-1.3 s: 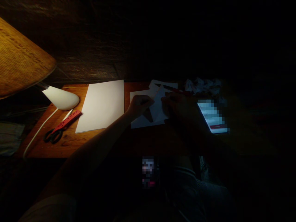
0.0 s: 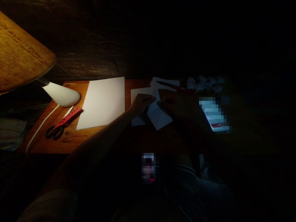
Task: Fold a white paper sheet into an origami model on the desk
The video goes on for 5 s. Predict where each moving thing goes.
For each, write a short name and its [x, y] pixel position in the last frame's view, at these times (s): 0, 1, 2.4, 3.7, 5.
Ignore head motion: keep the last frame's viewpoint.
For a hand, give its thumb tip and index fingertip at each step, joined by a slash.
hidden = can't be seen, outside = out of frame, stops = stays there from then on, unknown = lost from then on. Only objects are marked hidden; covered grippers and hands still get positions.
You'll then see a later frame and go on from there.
left hand: [159, 98]/[148, 106] [154, 95]/[145, 101] [159, 108]/[152, 109] [159, 107]/[154, 109] [156, 102]/[151, 105]
right hand: [156, 102]/[164, 107] [154, 107]/[158, 110] [155, 101]/[161, 105] [155, 101]/[160, 105] [162, 96]/[166, 99]

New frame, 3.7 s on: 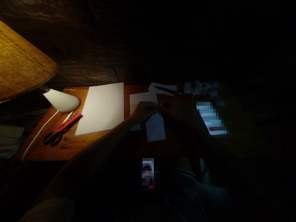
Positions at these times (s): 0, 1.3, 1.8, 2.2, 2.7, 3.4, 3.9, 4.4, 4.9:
partly folded white origami paper: [155, 123] [157, 114] [159, 113] [158, 112] [160, 115] [158, 117] stops
left hand: [158, 112]/[152, 114] [154, 107]/[150, 109] [154, 105]/[149, 109] [152, 106]/[149, 109] [156, 108]/[152, 110] stops
right hand: [153, 106]/[158, 110] [159, 101]/[164, 104] [159, 102]/[162, 105] [159, 102]/[162, 104] [156, 106]/[157, 105] [159, 105]/[161, 106] [161, 101]/[163, 104] [161, 101]/[163, 103] [163, 99]/[165, 103]

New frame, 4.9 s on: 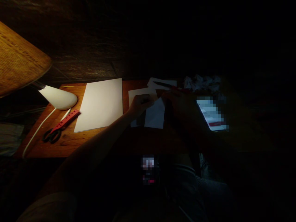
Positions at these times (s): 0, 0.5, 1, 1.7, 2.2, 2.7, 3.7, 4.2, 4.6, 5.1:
partly folded white origami paper: [155, 113] [155, 112] [155, 112] [156, 113] [156, 114] [155, 114] [157, 112] [158, 110] [158, 110] [159, 108]
right hand: [162, 95]/[164, 99] [164, 94]/[166, 98] [162, 95]/[164, 99] [155, 101]/[159, 103] [155, 102]/[159, 103] [155, 102]/[158, 103] [155, 101]/[159, 102] [161, 96]/[164, 99] [164, 94]/[168, 97] [167, 91]/[170, 97]

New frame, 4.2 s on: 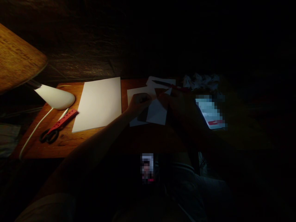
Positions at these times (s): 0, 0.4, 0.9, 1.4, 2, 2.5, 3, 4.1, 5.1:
partly folded white origami paper: [158, 109] [157, 109] [158, 107] [158, 107] [152, 114] [150, 115] [149, 115] [153, 111] [159, 106]
right hand: [161, 95]/[163, 98] [163, 93]/[167, 96] [166, 90]/[170, 96] [168, 91]/[174, 95] [157, 96]/[161, 100] [155, 99]/[161, 102] [155, 97]/[162, 102] [162, 97]/[163, 99] [165, 92]/[166, 96]

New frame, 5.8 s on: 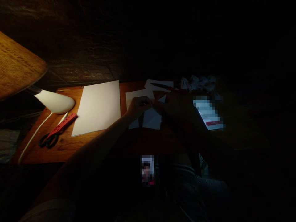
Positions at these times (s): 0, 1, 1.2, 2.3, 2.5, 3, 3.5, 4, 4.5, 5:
partly folded white origami paper: [153, 114] [151, 108] [152, 108] [154, 105] [152, 105] [150, 100] [155, 105] [154, 108] [154, 109] [154, 110]
left hand: [152, 106]/[150, 107] [147, 101]/[145, 102] [148, 101]/[145, 102] [155, 109]/[151, 95] [152, 105]/[149, 99] [149, 95]/[144, 102] unknown
right hand: [153, 102]/[156, 102] [162, 91]/[166, 98] unknown

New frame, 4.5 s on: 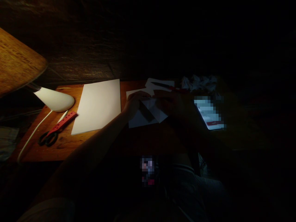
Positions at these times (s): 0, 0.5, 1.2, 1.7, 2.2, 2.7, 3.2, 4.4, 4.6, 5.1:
partly folded white origami paper: [155, 108] [155, 109] [154, 113] [152, 110] [152, 109] [154, 106] [151, 107] [154, 112] [150, 99] [157, 95]
left hand: [145, 93]/[147, 97] [151, 103]/[149, 96] [154, 100]/[149, 104] [149, 95]/[145, 101] [142, 89]/[143, 97] [148, 96]/[150, 90] [148, 93]/[147, 95] [151, 103]/[148, 101] [146, 96]/[139, 97] [148, 102]/[146, 95]
right hand: [160, 101]/[152, 100] [155, 101]/[154, 101] [153, 104]/[156, 106] [152, 101]/[158, 105] [151, 99]/[160, 105] [154, 95]/[158, 102] [151, 108]/[155, 106] [150, 103]/[155, 107] [150, 107]/[153, 99] [157, 95]/[162, 89]

